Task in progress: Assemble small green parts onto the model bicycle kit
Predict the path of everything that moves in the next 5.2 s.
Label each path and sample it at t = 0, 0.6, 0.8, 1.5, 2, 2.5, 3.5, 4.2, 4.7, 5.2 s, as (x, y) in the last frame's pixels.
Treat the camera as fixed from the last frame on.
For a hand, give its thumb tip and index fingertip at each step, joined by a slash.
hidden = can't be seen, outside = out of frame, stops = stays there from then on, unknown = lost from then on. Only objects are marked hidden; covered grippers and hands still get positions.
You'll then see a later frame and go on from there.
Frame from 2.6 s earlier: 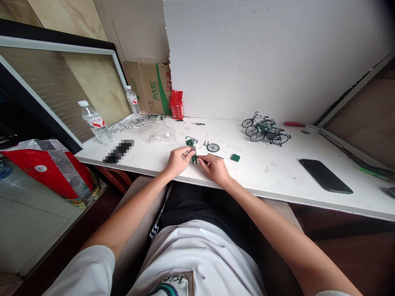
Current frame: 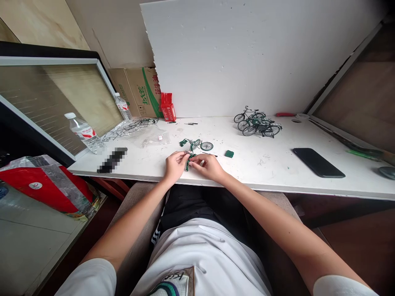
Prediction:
small thin screwdriver: (214, 155) (214, 155) (214, 155) (214, 155) hidden hidden (207, 153) (203, 153) (201, 153) (198, 154)
right hand: (190, 164)/(190, 164) (194, 160)/(191, 157) (194, 159)/(190, 157) (196, 160)/(189, 156) (198, 160)/(190, 157) (204, 154)/(199, 152) (210, 153)/(209, 156) (199, 152)/(198, 152) (201, 152)/(197, 150) (200, 152)/(199, 155)

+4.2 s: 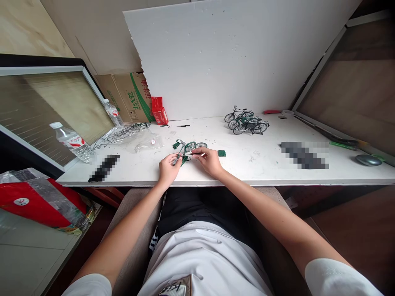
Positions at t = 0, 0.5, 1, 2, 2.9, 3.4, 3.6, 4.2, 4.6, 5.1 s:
right hand: (191, 154)/(191, 153) (193, 153)/(190, 151) (192, 153)/(192, 156) (190, 155)/(190, 157) (189, 157)/(189, 157) (189, 158)/(190, 159) (188, 157)/(191, 161) (188, 159)/(191, 162) (190, 161)/(190, 159) (189, 158)/(191, 163)

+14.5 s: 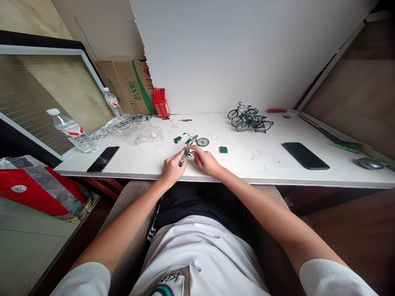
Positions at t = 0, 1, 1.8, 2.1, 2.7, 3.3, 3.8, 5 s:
green model bicycle under assembly: (186, 151) (184, 148) (181, 146) (179, 144) (176, 142) (177, 142) stops
loose spoked model wheel: (202, 141) (202, 141) (202, 141) (202, 141) (201, 143) (199, 146) (201, 149) (203, 151)
left hand: (186, 158)/(186, 148) (184, 155)/(183, 145) (185, 152)/(181, 146) (182, 149)/(178, 145) (179, 148)/(173, 146) (180, 149)/(174, 146) stops
right hand: (194, 154)/(186, 150) (193, 153)/(193, 145) (192, 155)/(191, 152) (203, 151)/(198, 149) (200, 150)/(200, 141) (204, 147)/(198, 145) (207, 148)/(200, 146) (208, 148)/(202, 148)

